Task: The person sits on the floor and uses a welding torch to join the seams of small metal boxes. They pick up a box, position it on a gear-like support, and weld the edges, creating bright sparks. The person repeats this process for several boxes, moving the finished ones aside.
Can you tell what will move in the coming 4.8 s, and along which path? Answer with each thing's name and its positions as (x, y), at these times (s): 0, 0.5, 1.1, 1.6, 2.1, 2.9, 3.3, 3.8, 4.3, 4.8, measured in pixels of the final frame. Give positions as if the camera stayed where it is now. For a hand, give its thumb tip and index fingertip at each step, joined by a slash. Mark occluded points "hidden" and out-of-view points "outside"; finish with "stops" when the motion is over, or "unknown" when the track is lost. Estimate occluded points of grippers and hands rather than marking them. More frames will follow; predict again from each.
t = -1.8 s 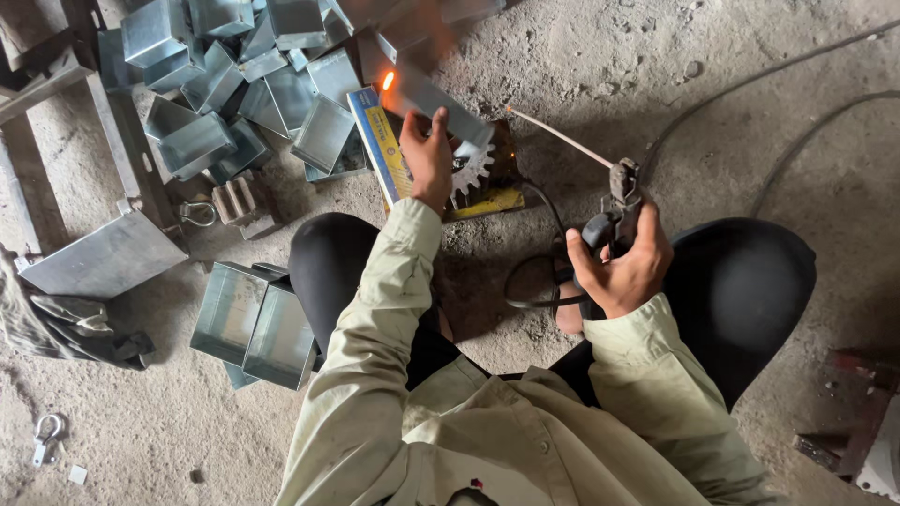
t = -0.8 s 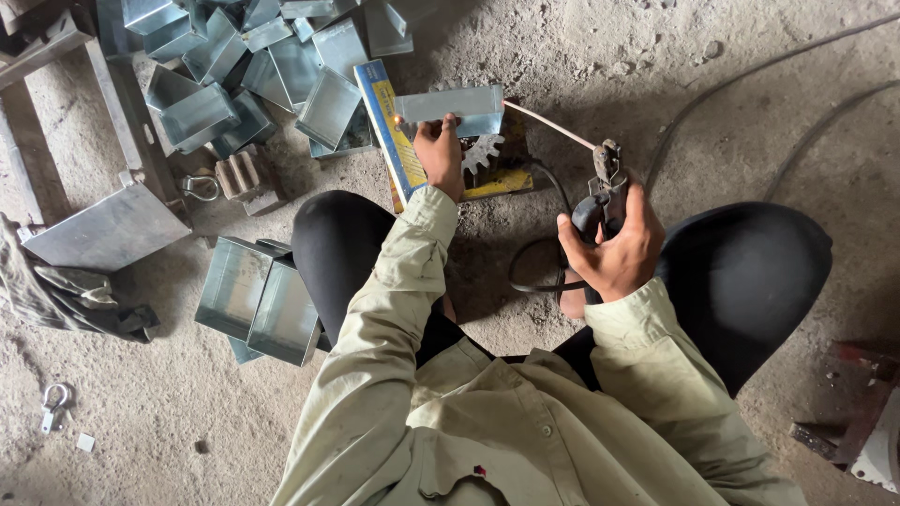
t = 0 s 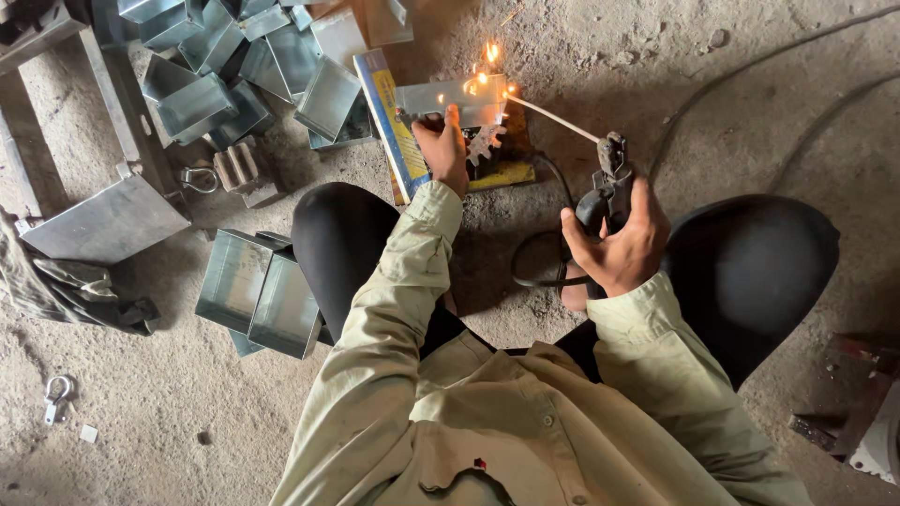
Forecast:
welding electrode holder with rod: (609, 198) (612, 196) (610, 195) (633, 194) (635, 206) (623, 203) (619, 205) (624, 195) (604, 197) (604, 195)
small galvanized metal box: (288, 306) (288, 306) (288, 306) (288, 306) (288, 306) (287, 289) (274, 291) (420, 81) (456, 114) (453, 119)
left hand: (452, 106)/(439, 117) (452, 105)/(440, 118) (452, 104)/(439, 111) (452, 99)/(450, 99) outside (301, 293)/(274, 292) (261, 296)/(266, 293) (429, 107)/(409, 60) (457, 134)/(459, 81) (374, 67)/(343, 34)
right hand: (566, 208)/(616, 162) (569, 210)/(620, 168) (568, 208)/(618, 162) (581, 204)/(636, 174) (586, 222)/(634, 183) (576, 215)/(619, 192) (574, 219)/(618, 184) (576, 210)/(633, 159) (561, 208)/(616, 155) (561, 209)/(613, 159)

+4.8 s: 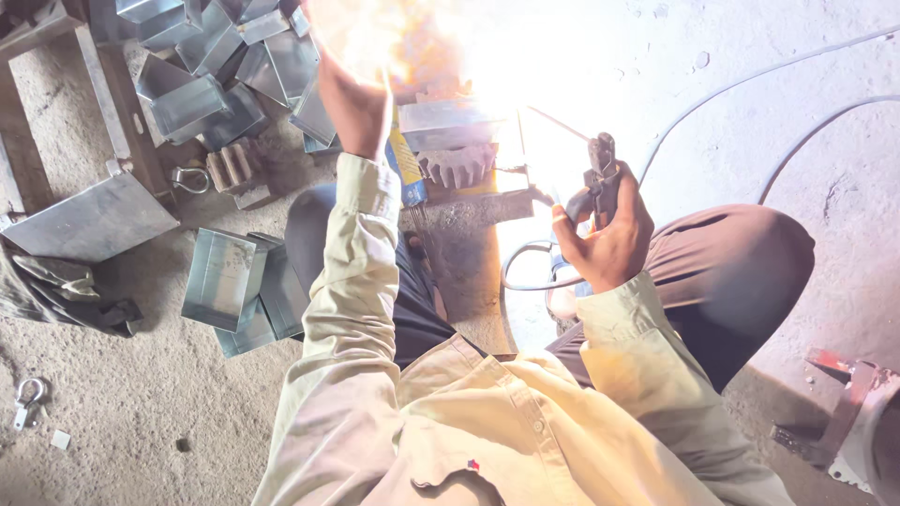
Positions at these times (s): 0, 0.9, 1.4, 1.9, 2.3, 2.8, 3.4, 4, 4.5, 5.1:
welding electrode holder with rod: (598, 194) (609, 188) (607, 192) (592, 204) (590, 202) (591, 197) (598, 196) (597, 195) (612, 190) (617, 191)
small galvanized metal box: (447, 122) (447, 122) (434, 77) (442, 99) (443, 101) stops
left hand: (374, 68)/(345, 35) (435, 83)/(407, 50) (437, 83)/(431, 82) (431, 97)/(421, 105) (352, 80)/(349, 93) (350, 84)/(351, 93) (358, 83)/(353, 93) (355, 83)/(360, 87) (392, 96)/(389, 102) (436, 91)/(435, 85)

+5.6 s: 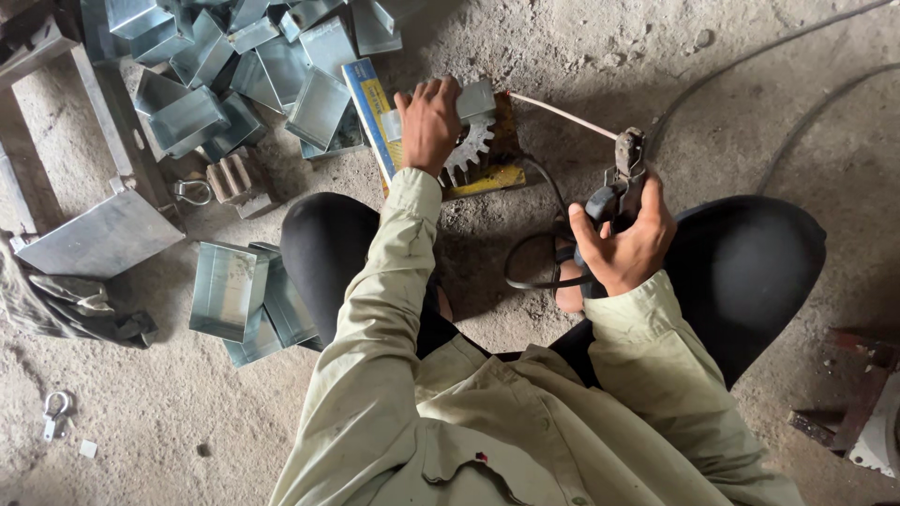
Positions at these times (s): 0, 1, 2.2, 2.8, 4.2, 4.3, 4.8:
welding electrode holder with rod: (620, 191) (600, 195) (614, 185) (610, 200) (608, 198) (623, 196) (563, 229)
small galvanized metal box: (450, 108) (453, 134) (458, 122) (445, 104) (450, 105) (450, 105) (463, 109)
left hand: (452, 92)/(453, 93) (342, 79)/(347, 71) (473, 140)/(454, 88) (447, 94)/(441, 93) (375, 79)/(366, 84) (413, 83)/(403, 74) (452, 108)/(445, 88)
right hand: (574, 206)/(628, 161) (559, 205)/(613, 154) (566, 197)/(621, 157) (564, 212)/(618, 161) (568, 216)/(610, 179) (585, 210)/(616, 183) (536, 245)/(584, 200)

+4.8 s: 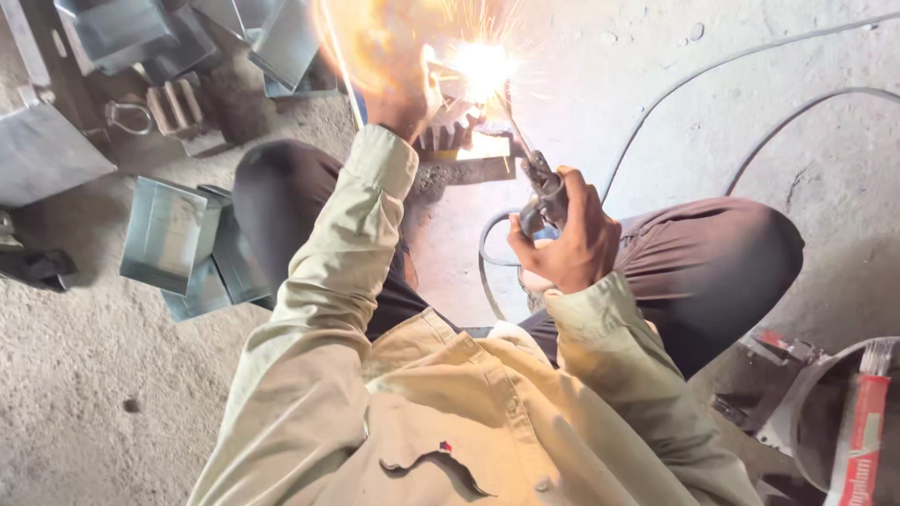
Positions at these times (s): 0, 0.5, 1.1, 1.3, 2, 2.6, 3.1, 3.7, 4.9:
welding electrode holder with rod: (548, 197) (604, 180) (599, 178) (597, 180) (598, 168) (611, 157) (619, 171) (614, 175) (634, 137)
small galvanized metal box: (443, 70) (436, 65) (445, 65) (447, 67) (443, 67) (431, 59) (432, 70) (256, 11) (256, 11)
small galvanized metal box: (169, 236) (169, 236) (169, 236) (169, 236) (169, 236) (169, 236) (169, 236) (169, 236) (467, 52)
left hand: (431, 69)/(423, 46) (436, 68)/(421, 52) (411, 47)/(394, 32) (409, 48)/(393, 35) (416, 53)/(399, 42) (425, 85)/(403, 88) (412, 49)/(425, 55) (141, 158)/(106, 138) (464, 80)/(476, 30)
right hand: (521, 214)/(571, 166) (560, 192)/(629, 138) (559, 191)/(618, 132) (560, 194)/(614, 133) (559, 184)/(602, 131) (565, 175)/(627, 119) (566, 188)/(628, 137) (566, 196)/(620, 151) (575, 155)/(662, 107)

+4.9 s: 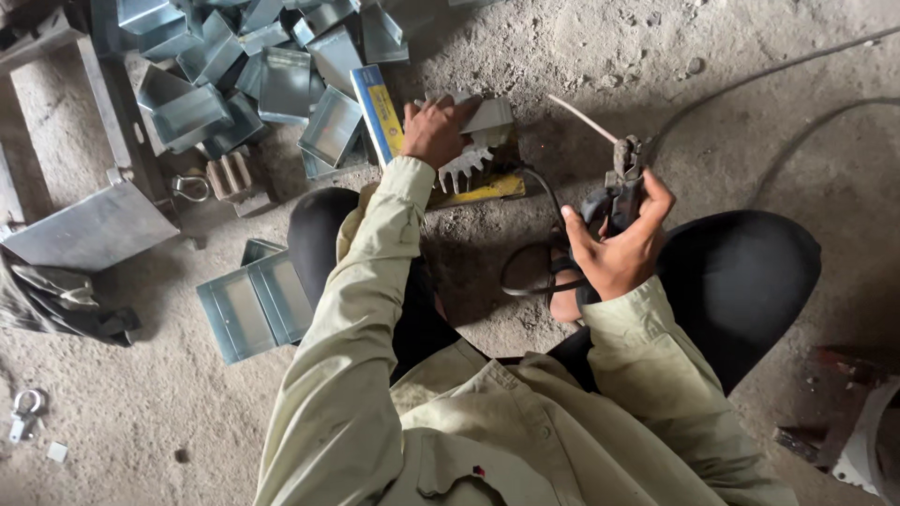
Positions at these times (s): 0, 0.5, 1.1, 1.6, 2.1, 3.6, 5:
welding electrode holder with rod: (619, 198) (592, 204) (588, 207) (589, 203) stops
left hand: (468, 143)/(480, 102) (437, 90)/(428, 49) (397, 76)/(397, 57) (401, 79)/(398, 73) (405, 85)/(384, 56) (454, 104)/(455, 108) (444, 113)/(446, 116)
right hand: (567, 213)/(642, 173) (547, 219)/(617, 177) (544, 220)/(612, 177) (546, 218)/(612, 177) (552, 214)/(621, 172) (543, 219)/(610, 175) (550, 215)/(614, 174)

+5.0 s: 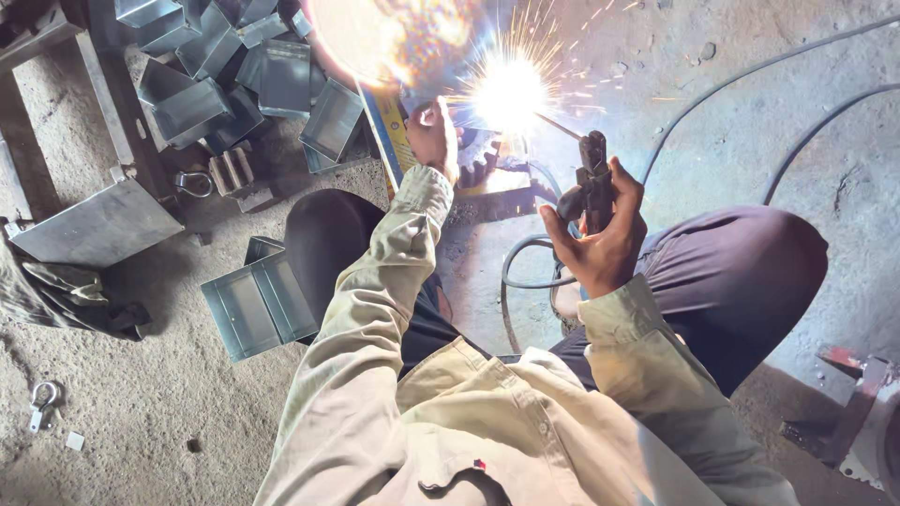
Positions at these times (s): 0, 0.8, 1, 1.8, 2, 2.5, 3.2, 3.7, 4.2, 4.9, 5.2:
welding electrode holder with rod: (591, 190) (610, 189) (606, 188) (596, 191) (597, 191) (607, 191) (598, 195) (580, 190) (583, 187) (595, 184) (601, 197)
small galvanized metal box: (453, 105) (431, 114) (450, 120) (459, 131) (459, 131) (459, 131) (436, 88) (441, 99) (446, 100) (441, 101) (340, 28)
left hand: (438, 99)/(441, 102) (442, 128)/(448, 135) (454, 103)/(459, 95) (430, 72)/(432, 64) (416, 69)/(417, 59) (402, 64)/(403, 42) (433, 86)/(429, 86) (431, 98)/(434, 94) (439, 97)/(443, 102) (429, 99)/(438, 102) (298, 35)/(309, 20)

